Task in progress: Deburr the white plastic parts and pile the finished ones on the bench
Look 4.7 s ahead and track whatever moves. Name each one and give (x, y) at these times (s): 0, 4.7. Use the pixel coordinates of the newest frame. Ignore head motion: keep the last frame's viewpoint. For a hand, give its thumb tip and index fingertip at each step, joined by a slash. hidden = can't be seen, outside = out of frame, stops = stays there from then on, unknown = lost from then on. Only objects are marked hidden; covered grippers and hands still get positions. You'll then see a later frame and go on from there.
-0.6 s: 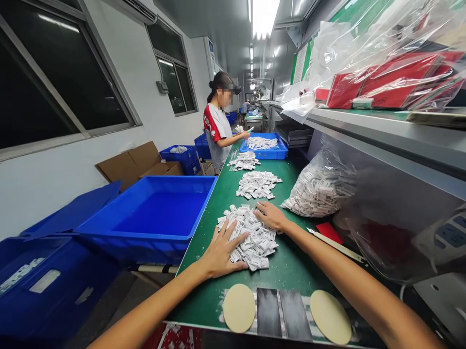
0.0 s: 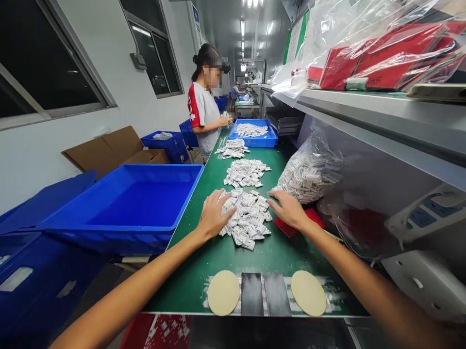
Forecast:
right hand: (267, 205)/(267, 196) outside

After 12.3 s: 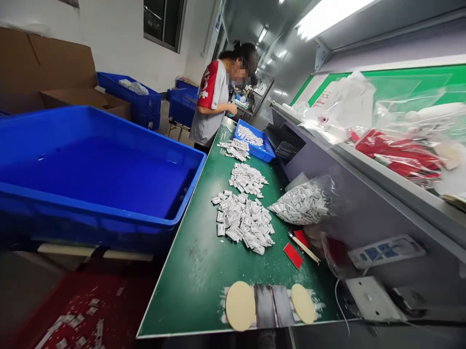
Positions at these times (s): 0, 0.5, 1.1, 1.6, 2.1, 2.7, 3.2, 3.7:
utility knife: (304, 248) (304, 248) (304, 248) (304, 248) (304, 248) hidden hidden (295, 239)
large pile of white plastic parts: (244, 221) (244, 221) (244, 221) (253, 227) (243, 227) (252, 228) stops
large clear bag of white parts: (304, 202) (304, 202) (308, 203) (314, 202) stops

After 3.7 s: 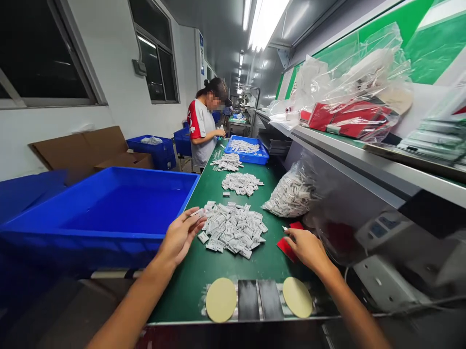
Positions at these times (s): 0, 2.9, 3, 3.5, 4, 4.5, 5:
utility knife: (291, 234) (264, 348) (271, 340) (252, 342) outside outside outside
small white plastic part: (196, 215) outside (239, 343) (229, 347) (228, 345) outside outside
left hand: (203, 214)/(201, 210) outside/(234, 341) (239, 348)/(239, 343) outside (228, 343)/(233, 342) outside outside
right hand: (282, 236)/(284, 231) (234, 348)/outside (243, 337)/(237, 333) outside/(247, 308) outside/(259, 331) outside outside

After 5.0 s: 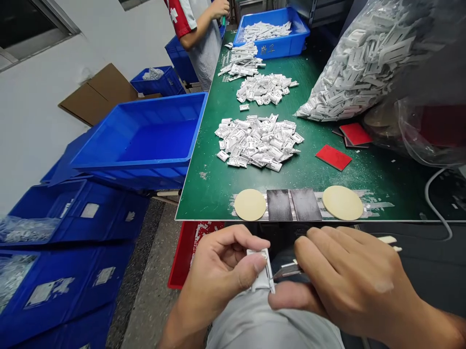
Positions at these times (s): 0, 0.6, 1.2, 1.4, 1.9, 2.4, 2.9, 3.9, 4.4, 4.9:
utility knife: (291, 269) (288, 265) (289, 269) (301, 286) (312, 246) (283, 256) (267, 257) (319, 233) (305, 238) (294, 242)
small white plastic part: (261, 270) (261, 265) (261, 262) (265, 268) (271, 250) (256, 244) (243, 238) (237, 232) (215, 183) (215, 183)
small white plastic part: hidden hidden hidden hidden hidden hidden hidden (223, 154) (223, 154) (223, 170)
left hand: (267, 258)/(266, 249) (269, 249)/(264, 244) (267, 248)/(265, 242) (270, 249)/(264, 245) (280, 267)/(271, 249) unknown
right hand: (273, 299)/(312, 276) (271, 296)/(311, 275) (272, 290)/(309, 275) (283, 312)/(304, 284) (279, 245)/(271, 238) (284, 265)/(280, 226) (272, 265)/(268, 228) (291, 226)/(280, 234) unknown

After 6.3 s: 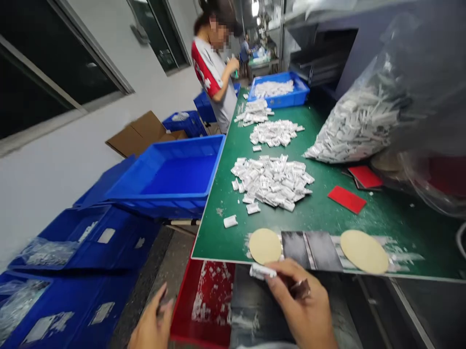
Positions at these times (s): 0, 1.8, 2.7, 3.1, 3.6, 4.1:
utility knife: (299, 289) hidden (295, 283) (300, 274) (357, 308) (326, 282)
small white plastic part: (262, 272) (274, 265) (279, 271) (279, 273) (296, 285) (272, 284)
left hand: (177, 297)/(174, 284) (274, 266)/(273, 264) (282, 273)/(282, 271) (284, 275)/(283, 276) (307, 290)/(287, 282) (266, 269)/(266, 257)

